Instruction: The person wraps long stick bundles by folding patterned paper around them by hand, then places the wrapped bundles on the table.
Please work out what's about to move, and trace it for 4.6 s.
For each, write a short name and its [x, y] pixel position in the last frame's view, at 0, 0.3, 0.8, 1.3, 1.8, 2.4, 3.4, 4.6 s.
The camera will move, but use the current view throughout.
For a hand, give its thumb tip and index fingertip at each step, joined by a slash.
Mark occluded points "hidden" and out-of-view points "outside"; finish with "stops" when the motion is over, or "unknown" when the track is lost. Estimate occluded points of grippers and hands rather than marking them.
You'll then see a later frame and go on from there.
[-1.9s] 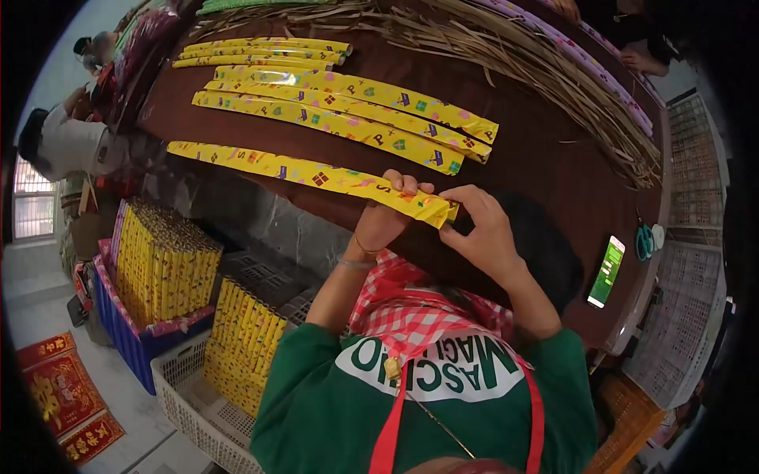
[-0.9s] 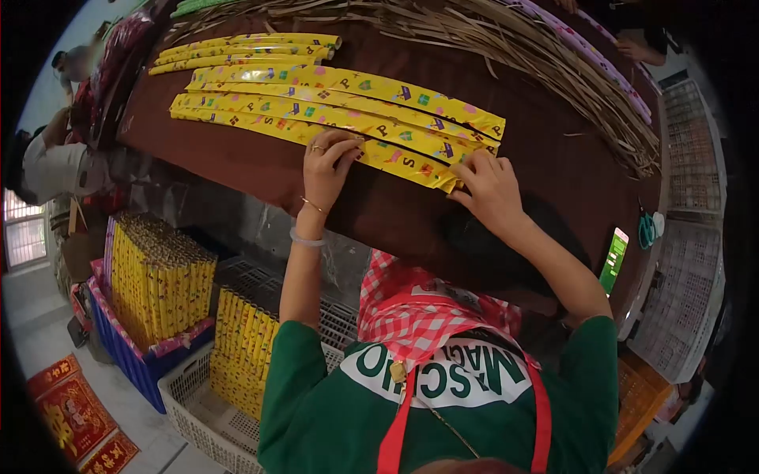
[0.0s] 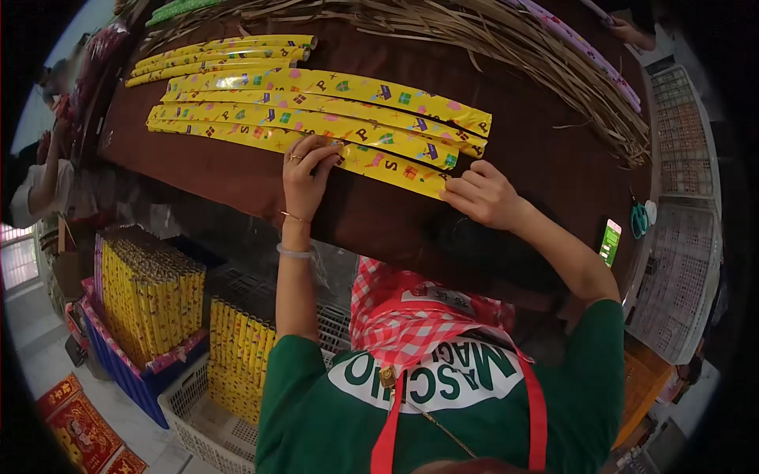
yellow paper-wrapped stick bundle: [330, 108] [330, 108] [330, 108] [330, 108] [330, 108] [332, 107] [320, 93] [320, 93]
yellow paper-wrapped stick bundle: hidden hidden hidden hidden hidden hidden [268, 361] [276, 380]
left hand: [335, 157]/[335, 148] [337, 156]/[337, 146] [335, 156]/[335, 145] [335, 156]/[331, 133] [336, 154]/[343, 134] [335, 155]/[342, 133] [276, 328]/[288, 330] [286, 373]/[286, 367]
right hand: [456, 198]/[449, 194] [465, 199]/[466, 195] [462, 197]/[461, 194] [463, 173]/[457, 164] [470, 179]/[462, 172] [490, 156]/[487, 153] [372, 233]/[348, 239] [379, 225]/[356, 231]

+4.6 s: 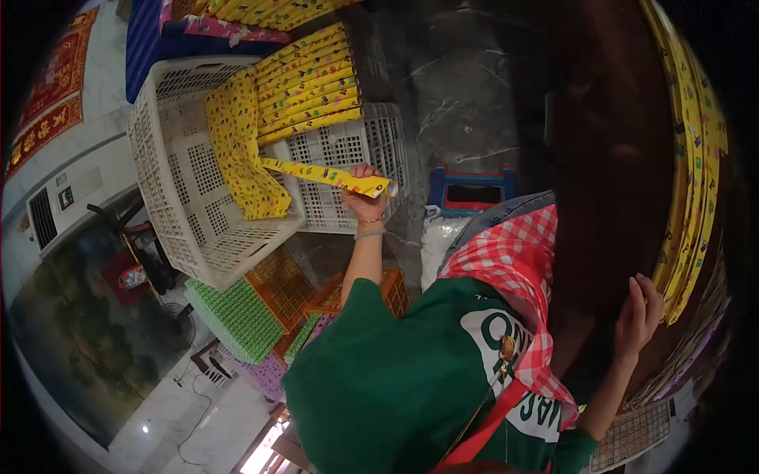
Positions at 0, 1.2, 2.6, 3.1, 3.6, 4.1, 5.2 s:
yellow paper-wrapped stick bundle: [326, 177] [634, 341] [581, 138] [562, 168] [690, 294] [668, 339] [636, 294]
left hand: [348, 184]/[354, 177] [616, 375]/[623, 357] [598, 314]/[607, 299] [587, 318]/[598, 300] [636, 422]/[650, 409] [602, 434]/[609, 429] [587, 403]/[583, 395]
right hand: [635, 291]/[636, 277] [599, 397]/[622, 378] [672, 150]/[706, 141] unknown

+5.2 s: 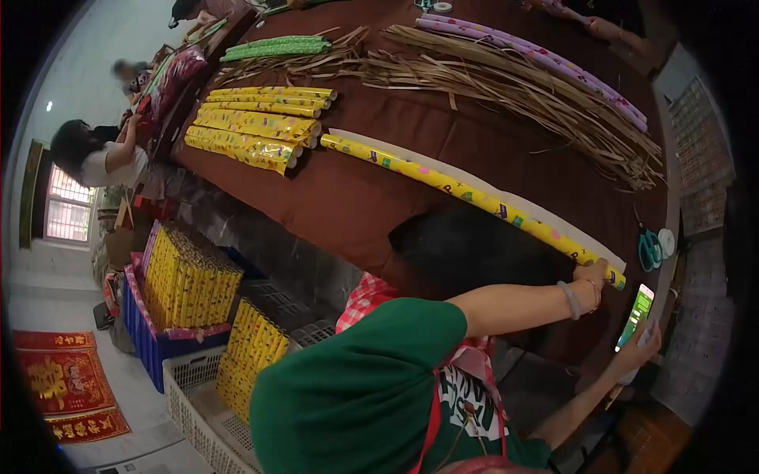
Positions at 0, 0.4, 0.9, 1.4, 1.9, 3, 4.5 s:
yellow paper-wrapped stick bundle: [468, 194] [449, 186] [435, 169] [413, 176] [422, 181] [428, 190] [423, 191]
yellow paper-wrapped stick bundle: [273, 91] [273, 91] [273, 91] [273, 91] [273, 91] [273, 91] [251, 94]
left hand: [603, 259]/[598, 264] [600, 250]/[595, 260] [484, 185]/[489, 175] [393, 174]/[394, 162] [399, 181]/[399, 164] [409, 194]/[407, 175] [292, 185]/[290, 180]
right hand: [639, 322]/[653, 318] [602, 274]/[605, 249] [625, 253]/[625, 232] [600, 272]/[602, 247] [602, 270]/[606, 242] [608, 282]/[611, 253] [288, 98]/[292, 82]

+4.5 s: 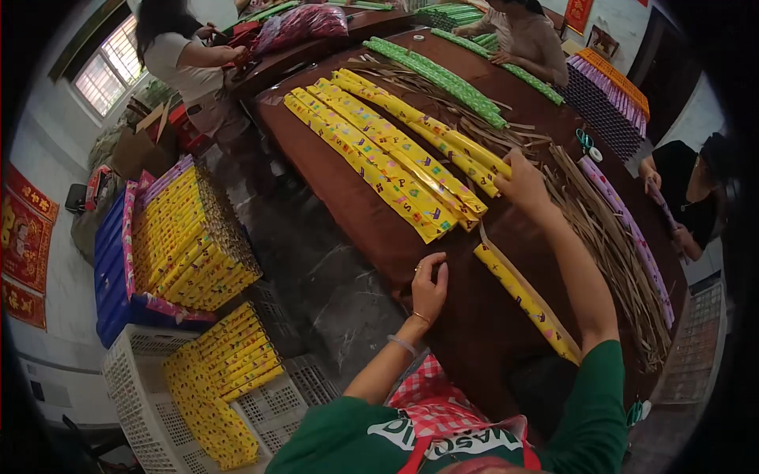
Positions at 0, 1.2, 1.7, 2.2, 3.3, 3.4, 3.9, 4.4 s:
yellow paper-wrapped stick bundle: [429, 122] [547, 308] [547, 309] [549, 311] [549, 311] [548, 310] [553, 322] [542, 322]
left hand: [444, 266]/[444, 258] [557, 312]/[554, 310] [558, 319]/[553, 318] [560, 320]/[554, 318] [558, 320]/[553, 317] [559, 320]/[553, 317] [536, 310]/[545, 317] [552, 320]/[545, 313]
right hand: [499, 179]/[511, 167] [560, 335]/[566, 318] [564, 342]/[565, 330] [563, 344]/[566, 329] [566, 342]/[565, 331] [562, 344]/[564, 330] [561, 354]/[563, 338] [554, 357]/[558, 340]

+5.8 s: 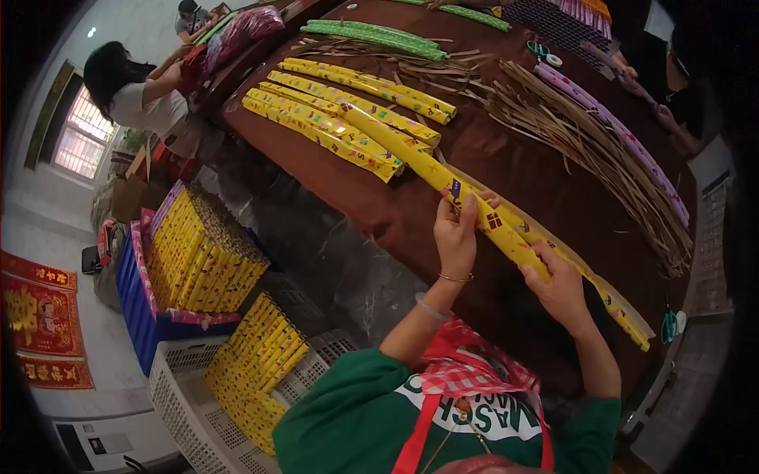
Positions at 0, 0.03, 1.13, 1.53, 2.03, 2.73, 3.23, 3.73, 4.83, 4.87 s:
yellow paper-wrapped stick bundle: [480, 213] [480, 213] [478, 222] [484, 234] [477, 233] [474, 244] [470, 242] [465, 238] [487, 253] [486, 253]
left hand: [465, 196]/[472, 191] [464, 196]/[473, 193] [428, 194]/[457, 202] [448, 196]/[458, 200] [414, 185]/[425, 180] [493, 255]/[489, 239] [491, 263]/[485, 235] [495, 269]/[485, 229] [446, 229]/[434, 219] [445, 228]/[433, 218]
right hand: [525, 268]/[531, 256] [526, 269]/[531, 257] [525, 271]/[528, 264] [521, 271]/[522, 264] [534, 294]/[524, 265] [534, 302]/[520, 286] [533, 302]/[516, 282] [531, 296]/[522, 270] [566, 308]/[556, 283] [565, 309]/[555, 284]

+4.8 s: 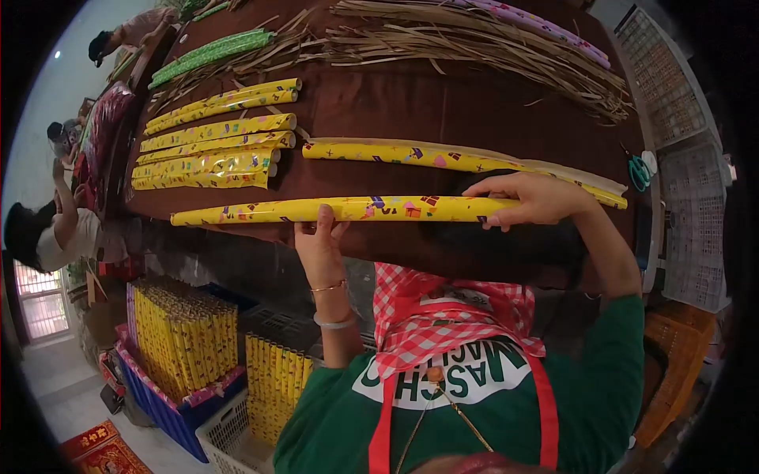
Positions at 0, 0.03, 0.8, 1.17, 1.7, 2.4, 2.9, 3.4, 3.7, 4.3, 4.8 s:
yellow paper-wrapped stick bundle: [374, 209] [372, 209] [315, 214] [227, 147] [195, 127] [198, 127] [199, 125] [200, 125] [199, 125] [231, 106] [231, 106]
left hand: [323, 207]/[312, 202] [322, 207]/[312, 202] [295, 209]/[287, 204] [230, 183]/[222, 179] [258, 197]/[241, 200] stops
right hand: [492, 222]/[470, 197] [492, 222]/[469, 199] [464, 227]/[431, 188] [365, 157]/[347, 125] [250, 118]/[249, 102] [249, 119]/[251, 107] [258, 117]/[254, 100] [260, 113]/[255, 96] [263, 108]/[261, 100] [282, 135]/[279, 130] [343, 148]/[345, 136]

